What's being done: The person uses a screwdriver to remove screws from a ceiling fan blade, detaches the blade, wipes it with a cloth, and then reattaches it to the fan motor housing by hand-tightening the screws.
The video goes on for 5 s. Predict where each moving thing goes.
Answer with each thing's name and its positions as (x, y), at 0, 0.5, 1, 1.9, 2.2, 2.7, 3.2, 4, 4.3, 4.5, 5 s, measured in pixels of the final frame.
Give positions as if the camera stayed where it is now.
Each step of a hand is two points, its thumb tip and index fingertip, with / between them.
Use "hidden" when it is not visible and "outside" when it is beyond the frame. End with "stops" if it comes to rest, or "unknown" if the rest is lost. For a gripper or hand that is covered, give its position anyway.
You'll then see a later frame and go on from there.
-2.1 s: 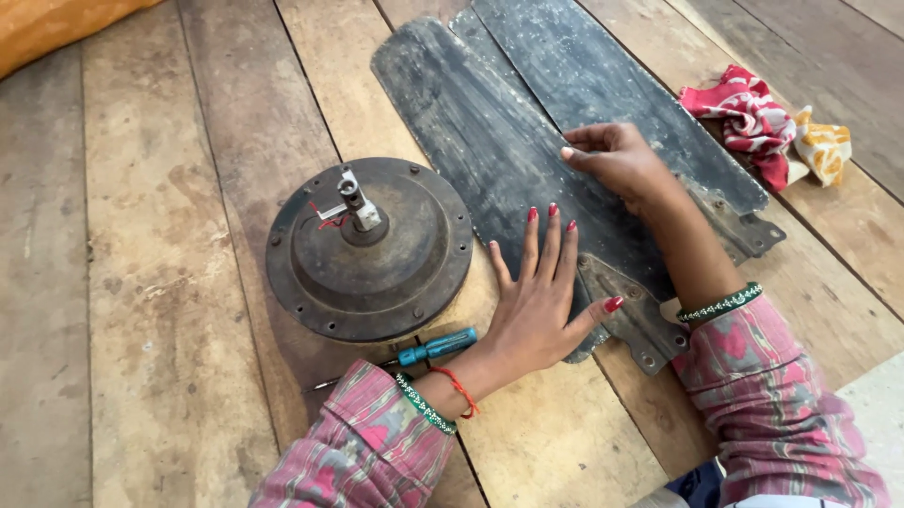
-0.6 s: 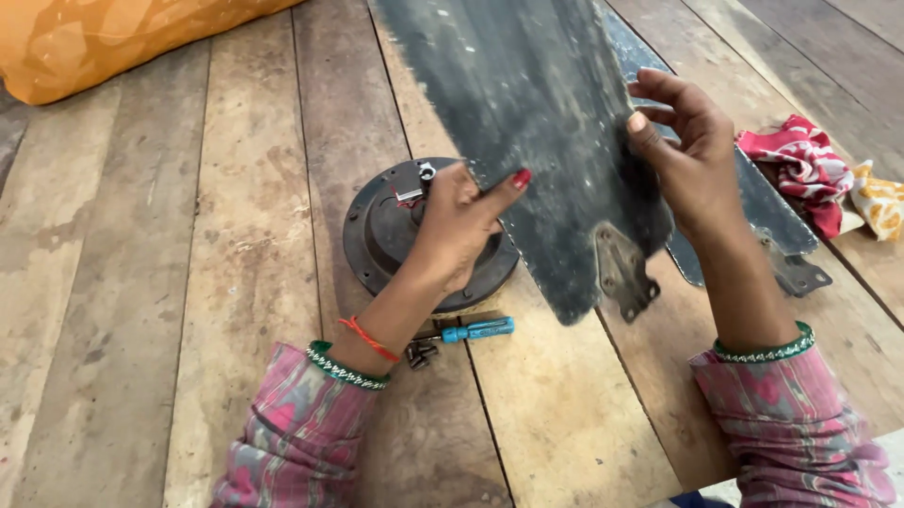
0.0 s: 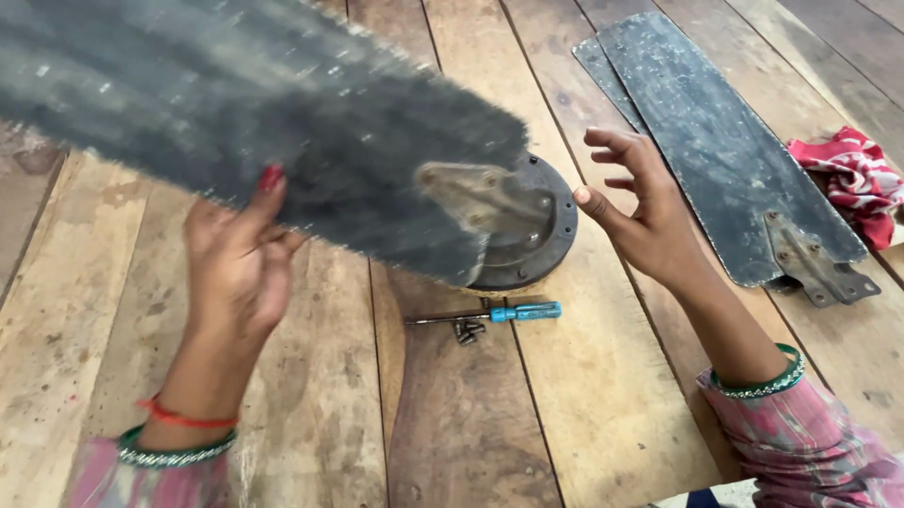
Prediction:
dark fan blade with metal bracket: (233, 110) (114, 221) (121, 230) (121, 223) (120, 223) (122, 224) (133, 224) (125, 218) (122, 229) (125, 239) (150, 248)
round fan motor housing: (508, 226) (508, 226) (488, 221) (490, 212) (490, 211) (477, 206) (477, 206) (477, 206) (493, 209) stops
left hand: (271, 184)/(257, 175) (172, 266)/(165, 270) (178, 274)/(175, 276) (176, 264)/(173, 270) (175, 263)/(170, 264) (163, 261)/(163, 256) (169, 261)/(164, 263) (174, 260)/(169, 261) (176, 265)/(172, 264) (179, 269)/(175, 268) (208, 282)/(203, 285)
right hand: (578, 195)/(594, 137) (582, 183)/(585, 169) (560, 199)/(547, 186) (565, 227)/(567, 213) (558, 237)/(572, 215) (504, 294)/(508, 277) (498, 319)/(502, 306) (543, 259)/(551, 262) (568, 220)/(597, 193) (568, 219)/(579, 198) (569, 218)/(571, 203)

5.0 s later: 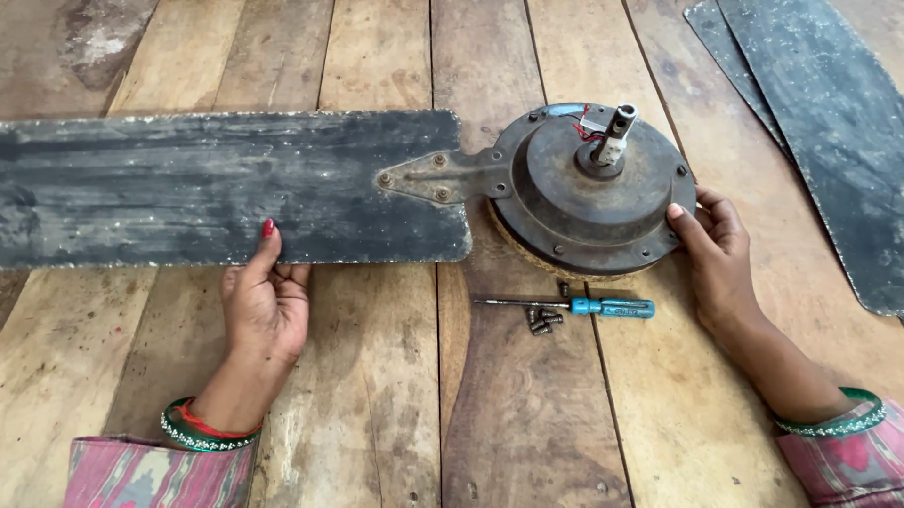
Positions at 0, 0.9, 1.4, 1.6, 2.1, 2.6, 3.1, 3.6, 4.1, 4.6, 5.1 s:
dark fan blade with metal bracket: (215, 190) (219, 220) (223, 218) (227, 216) (233, 212) (237, 212) (231, 211) (224, 199) (215, 185) (212, 175) (211, 177)
left hand: (270, 234)/(265, 237) (279, 253)/(275, 253) (280, 254)/(273, 252) (281, 253)/(275, 251) (280, 249)/(274, 247) (284, 248)/(278, 248) (282, 247)/(275, 246) (277, 230)/(274, 239) (269, 223)/(260, 229) (264, 214)/(239, 249) (262, 212)/(233, 252)
right hand: (677, 209)/(679, 191) (674, 208)/(676, 190) (678, 211)/(681, 192) (681, 213)/(682, 193) (575, 304)/(569, 315) (565, 325)/(567, 307) (567, 322)/(565, 314) (577, 316)/(585, 307) stops

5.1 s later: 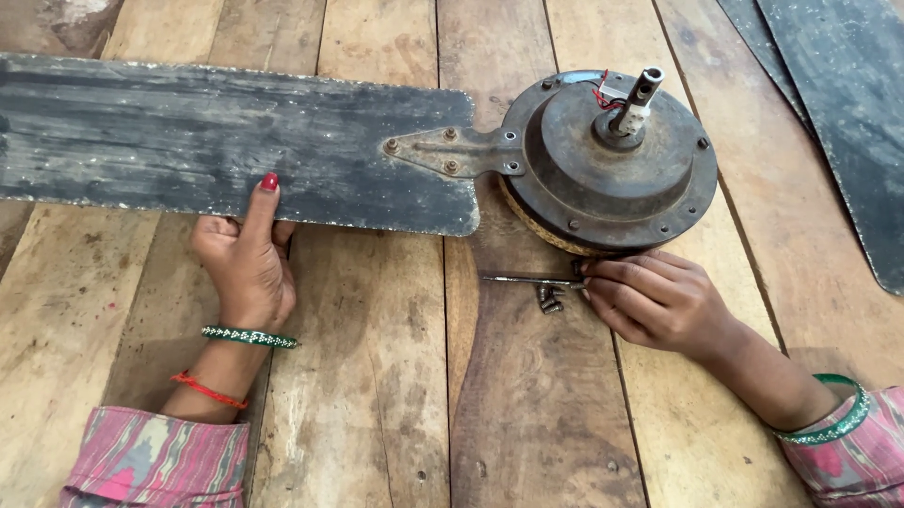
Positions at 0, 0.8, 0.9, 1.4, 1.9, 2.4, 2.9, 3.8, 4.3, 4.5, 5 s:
dark fan blade with metal bracket: (213, 143) (218, 139) (217, 138) (236, 144) (255, 138) (221, 136) (222, 133) (215, 143) stops
small metal screw: hidden (586, 268) (585, 255) (545, 187) (507, 123) (504, 124) (509, 124) (512, 131) stops
left hand: (267, 182)/(237, 223) (272, 183)/(246, 210) (273, 183)/(247, 212) (273, 187)/(262, 199) (276, 179)/(272, 179) (267, 183)/(264, 175) (271, 182)/(267, 183) (271, 191)/(251, 234) (268, 189)/(261, 216) (267, 188)/(254, 227) (265, 192)/(259, 217)
right hand: (591, 293)/(594, 284) (595, 277)/(601, 273) (590, 263)/(598, 262) (514, 130)/(502, 124) (512, 127)/(505, 118) (513, 120)/(508, 110) (515, 121)/(513, 115) (518, 124)/(509, 118) (501, 123)/(505, 115) (502, 127)/(511, 114) (494, 125)/(514, 119)

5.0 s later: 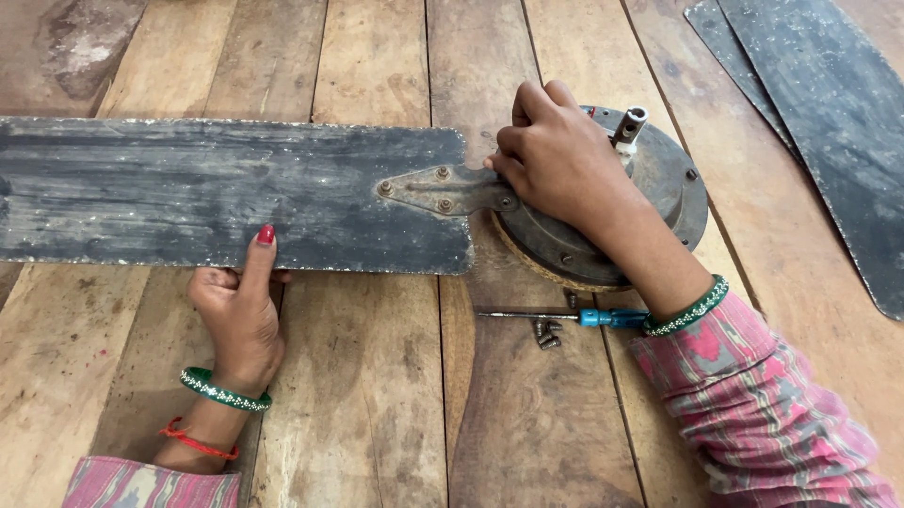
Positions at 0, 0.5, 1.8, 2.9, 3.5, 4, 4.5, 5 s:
left hand: (264, 238)/(259, 263) (266, 235)/(264, 264) (263, 237)/(261, 258) (267, 236)/(258, 280) (265, 235)/(256, 274) (263, 237)/(261, 276) (262, 243)/(257, 272) (266, 232)/(253, 281)

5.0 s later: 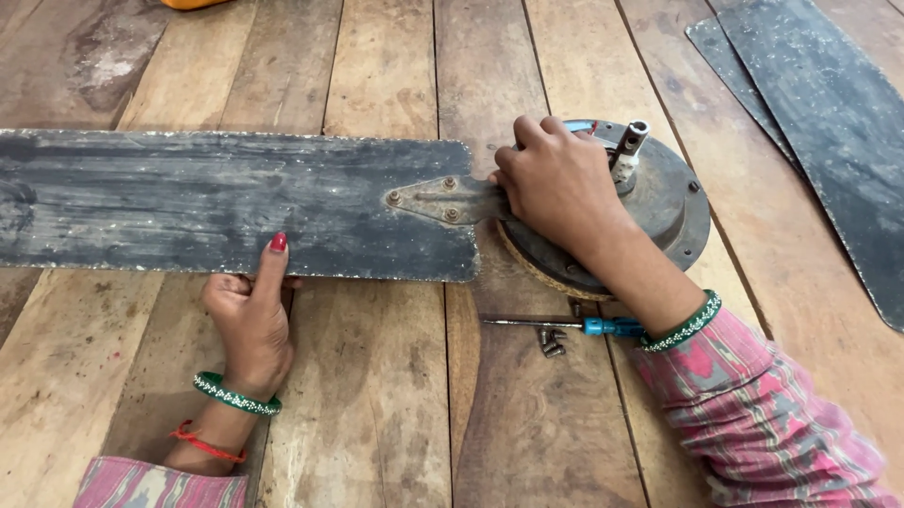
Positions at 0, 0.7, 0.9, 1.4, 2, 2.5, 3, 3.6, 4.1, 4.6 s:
left hand: (276, 242)/(264, 288) (278, 242)/(280, 261) (279, 241)/(275, 264) (278, 244)/(278, 272) (278, 242)/(276, 266) (280, 237)/(278, 264) (283, 238)/(279, 263) (280, 239)/(269, 287) (280, 238)/(266, 287) (275, 242)/(274, 276)
right hand: (494, 175)/(517, 172) (504, 170)/(509, 166) (499, 170)/(512, 167) (499, 168)/(514, 153) (518, 159)/(508, 163) (489, 179)/(519, 167) (514, 172)/(511, 170) (517, 171)/(516, 170) (509, 170)/(520, 158) (500, 177)/(512, 159)

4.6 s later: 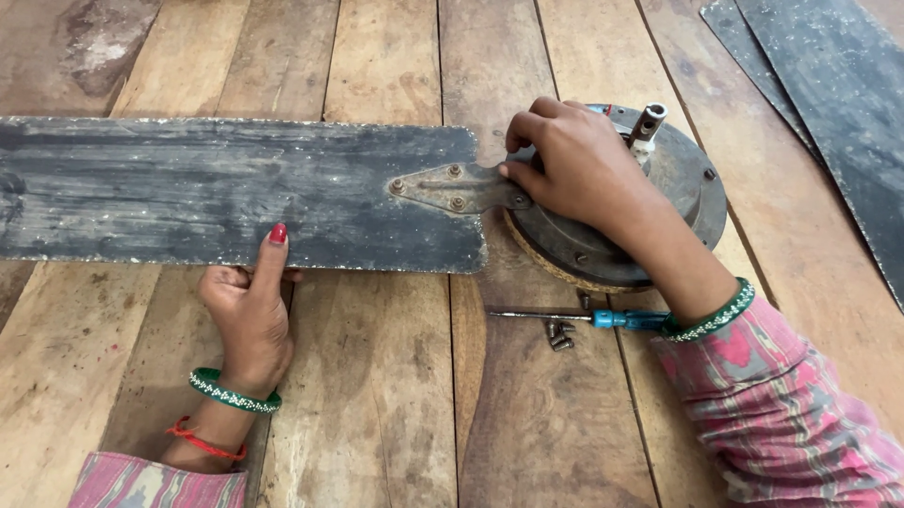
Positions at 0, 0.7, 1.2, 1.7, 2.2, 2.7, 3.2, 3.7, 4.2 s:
small metal screw: hidden hidden hidden hidden hidden hidden hidden (564, 339) (536, 177)
left hand: (277, 237)/(276, 272) (279, 231)/(275, 268) (278, 237)/(274, 270) (278, 236)/(277, 272) (277, 233)/(257, 272) (280, 235)/(264, 267) (279, 235)/(275, 254) (277, 234)/(256, 274) (278, 232)/(276, 256)
right hand: (509, 169)/(521, 151) (510, 169)/(520, 165) (515, 166)/(522, 163) (515, 163)/(517, 155) (504, 166)/(522, 153) (561, 342)/(567, 339) (576, 350)/(572, 344) (578, 352)/(573, 338) (534, 187)/(537, 170)

